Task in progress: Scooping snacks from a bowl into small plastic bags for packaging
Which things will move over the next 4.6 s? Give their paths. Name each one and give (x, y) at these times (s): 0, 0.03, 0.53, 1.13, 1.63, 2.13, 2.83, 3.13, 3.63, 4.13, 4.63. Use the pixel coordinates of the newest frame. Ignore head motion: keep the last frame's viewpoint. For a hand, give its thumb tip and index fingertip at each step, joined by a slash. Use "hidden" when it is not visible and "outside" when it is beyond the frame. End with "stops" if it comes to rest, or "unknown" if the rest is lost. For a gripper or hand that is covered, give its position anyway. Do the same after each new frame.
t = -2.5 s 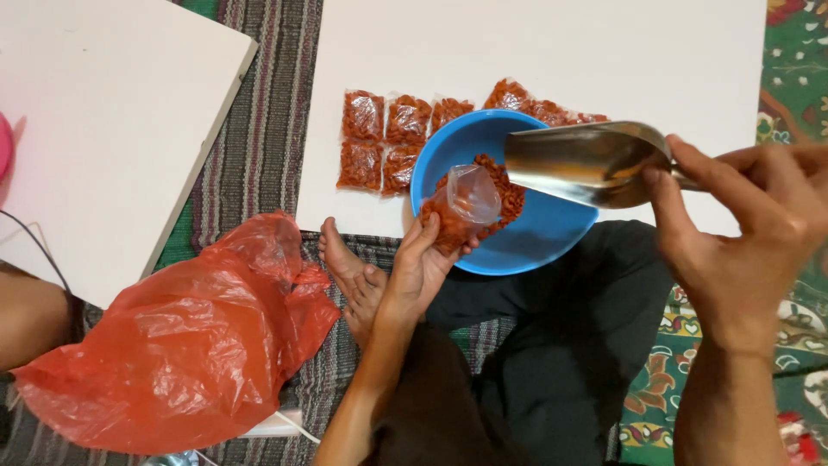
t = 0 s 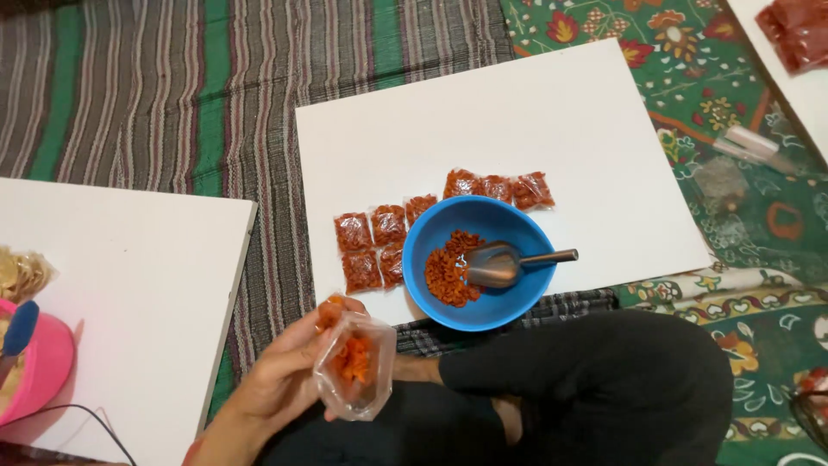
metal scoop: (495, 265) (495, 265) (495, 265) (495, 265) (495, 265) (495, 265) (495, 265) (495, 265) (486, 241) (483, 215) (469, 230)
small clear plastic snack bag: (353, 362) (356, 363) (392, 353) (395, 340) (383, 326) (368, 326) (415, 269) (378, 246) (394, 272) (423, 222) (408, 241)
left hand: (332, 338)/(364, 313) (335, 343)/(365, 319) (368, 351)/(386, 326) (375, 341)/(387, 330) (368, 336)/(380, 328) (355, 332)/(365, 328) (397, 277)/(411, 254) (371, 259)/(382, 240) (378, 268)/(401, 252) (398, 225)/(416, 219) (387, 238)/(402, 222)

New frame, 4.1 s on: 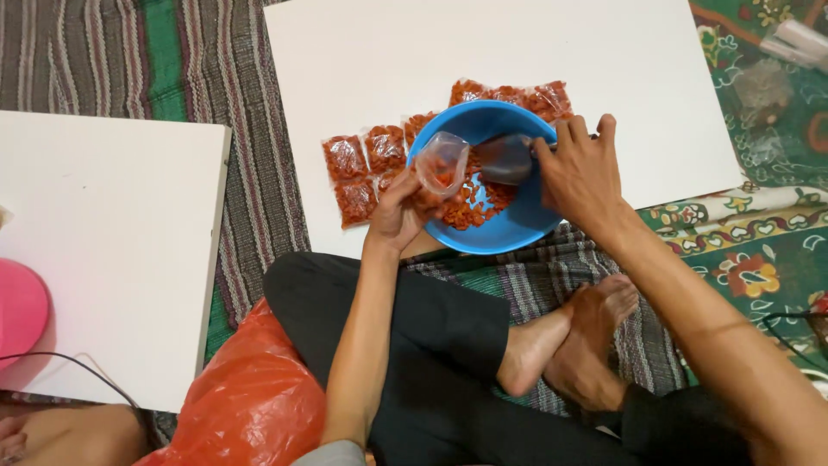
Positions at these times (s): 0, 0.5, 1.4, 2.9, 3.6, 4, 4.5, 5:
metal scoop: (507, 158) (490, 175) (481, 188) (515, 149) (493, 181) (519, 180) stops
small clear plastic snack bag: (439, 170) (421, 191) (418, 177) (431, 185) (434, 186) (454, 187) stops
left hand: (410, 174)/(430, 166) (398, 189)/(415, 169) (400, 188)/(410, 168) (418, 199)/(428, 166) (421, 203)/(421, 172) (448, 218)/(454, 187) (448, 213)/(450, 189) (446, 211)/(445, 188)
right hand: (540, 160)/(544, 141) (517, 160)/(532, 156) (508, 173)/(515, 166) (575, 124)/(590, 116) (518, 217)/(531, 176) (467, 204)/(452, 181) (470, 226)/(471, 166) (472, 227)/(493, 166)

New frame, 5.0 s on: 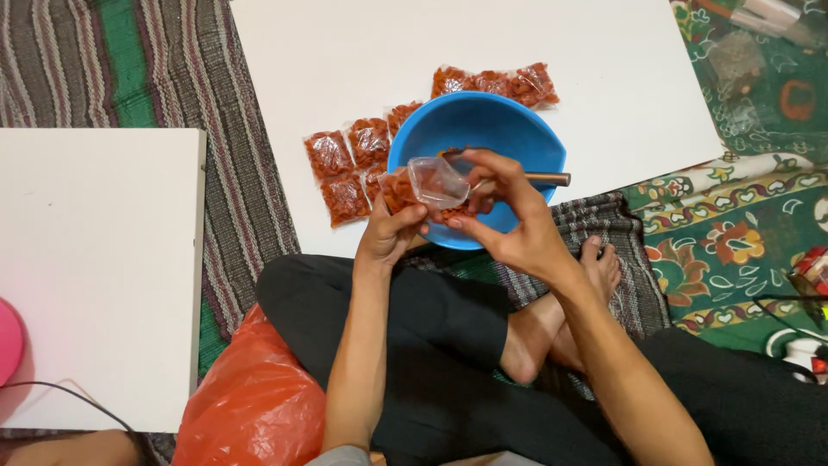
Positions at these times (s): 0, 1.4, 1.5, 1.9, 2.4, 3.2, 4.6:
metal scoop: (481, 177) (466, 183) (461, 187) (463, 193) (485, 175) (497, 146) (499, 182)
small clear plastic snack bag: (424, 186) (400, 169) (399, 169) (399, 171) (397, 172) (414, 187) (516, 183)
left hand: (424, 209)/(422, 185) (393, 187)/(396, 175) (392, 188)/(397, 176) (392, 190)/(397, 177) (389, 191)/(395, 180) (409, 210)/(412, 179) (511, 222)/(525, 171)
right hand: (449, 224)/(465, 161) (496, 181)/(496, 161) (492, 185)/(491, 169) (492, 186)/(490, 176) (525, 174)/(522, 160) (557, 115)/(550, 88) (565, 193)/(545, 174)

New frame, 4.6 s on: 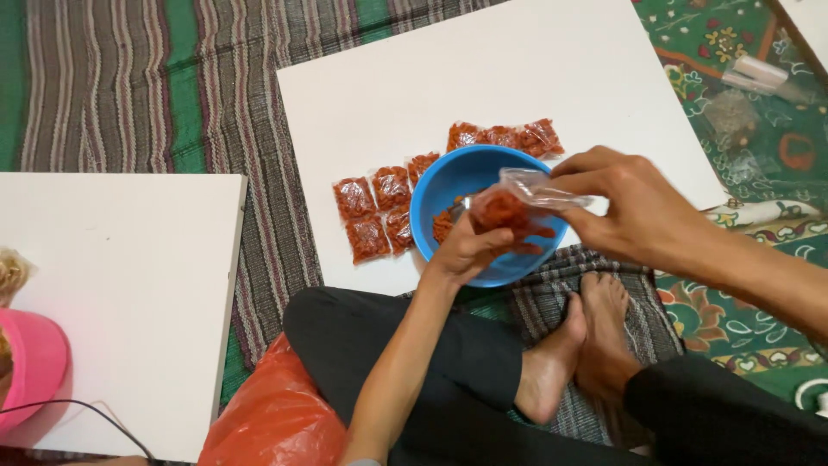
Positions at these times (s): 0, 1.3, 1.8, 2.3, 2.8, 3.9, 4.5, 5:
small clear plastic snack bag: (515, 203) (538, 257) (555, 265) (544, 243) (542, 245) (542, 253) (526, 234) (533, 236)
left hand: (512, 239)/(524, 193) (544, 286)/(544, 247) (541, 300)/(544, 260) (534, 279)/(531, 238) (524, 269)/(516, 235) (523, 252)/(515, 251) (520, 249)/(521, 249) (529, 252)/(527, 240)
right hand: (559, 210)/(540, 194) (562, 285)/(551, 265) (577, 283)/(560, 262) (576, 262)/(568, 255) (571, 268)/(553, 244) (559, 270)/(546, 249) (549, 282)/(550, 244) (553, 266)/(553, 252)

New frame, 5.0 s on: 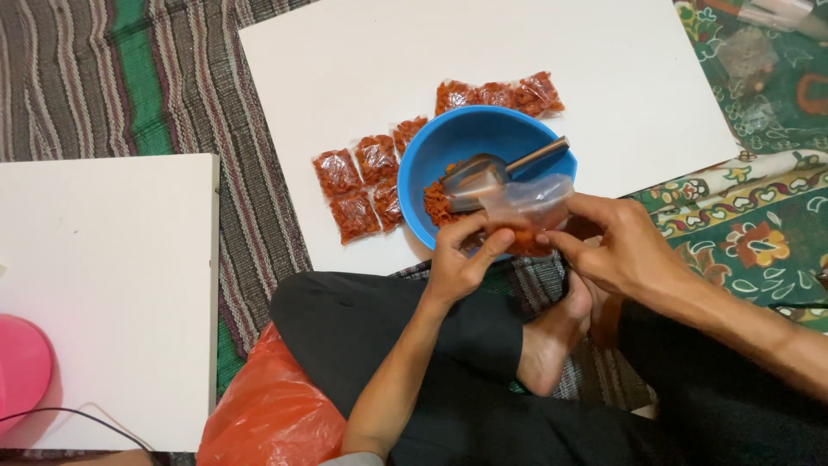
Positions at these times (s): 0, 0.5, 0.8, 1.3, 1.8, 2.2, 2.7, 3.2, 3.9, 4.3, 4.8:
metal scoop: (475, 179) (475, 179) (475, 179) (475, 179) (475, 179) (475, 179) (475, 179) (477, 190) (475, 190) (480, 198) (484, 196)
small clear plastic snack bag: (524, 215) (515, 217) (519, 214) (524, 225) (525, 220) (512, 224) (535, 252) (390, 224) (406, 203) (403, 209) (410, 213)
left hand: (520, 233)/(518, 220) (519, 234)/(515, 228) (500, 231)/(497, 226) (523, 257)/(516, 208) (526, 262)/(520, 216) (526, 255)/(520, 216) (527, 277)/(525, 244) (409, 255)/(400, 234) (423, 238)/(413, 215) (422, 244)/(410, 222) (422, 248)/(414, 223)
right hand: (546, 246)/(546, 232) (538, 242)/(534, 234) (549, 230)/(530, 212) (547, 229)/(531, 219) (549, 224)/(540, 213) (541, 240)/(531, 223) (534, 252)/(520, 230) (541, 181)/(541, 154) (509, 182)/(483, 157) (514, 187)/(493, 165) (519, 181)/(490, 160)

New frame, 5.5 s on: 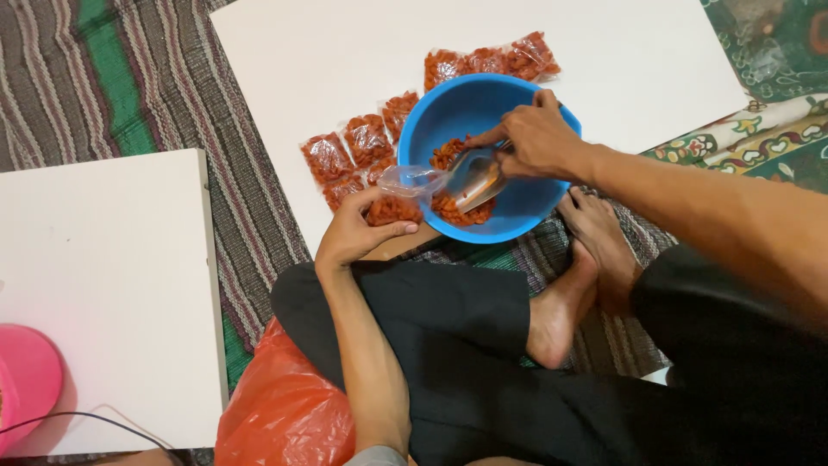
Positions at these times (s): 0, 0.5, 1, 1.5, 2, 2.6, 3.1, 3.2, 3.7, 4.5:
metal scoop: (476, 179) (472, 179) (483, 183) (512, 134) (517, 93) (483, 115) (470, 119) (469, 127) (481, 100) (480, 178)
small clear plastic snack bag: (404, 195) (404, 202) (397, 202) (377, 206) (435, 208) (435, 199) (444, 199) (442, 201) (433, 182) (437, 180)
left hand: (427, 232)/(391, 220) (420, 239)/(413, 205) (409, 237)/(405, 202) (390, 238)/(391, 214) (434, 244)/(430, 195) (447, 234)/(435, 179) (454, 217)/(453, 193) (452, 209)/(451, 187) (447, 206)/(433, 152) (436, 184)/(444, 162)
right hand: (499, 158)/(474, 145) (498, 154)/(473, 142) (506, 149)/(482, 138) (555, 87)/(521, 80) (563, 37)/(509, 30) (521, 64)/(464, 47) (516, 78)/(451, 65) (517, 98)/(445, 79) (538, 60)/(468, 43) (499, 194)/(468, 117)

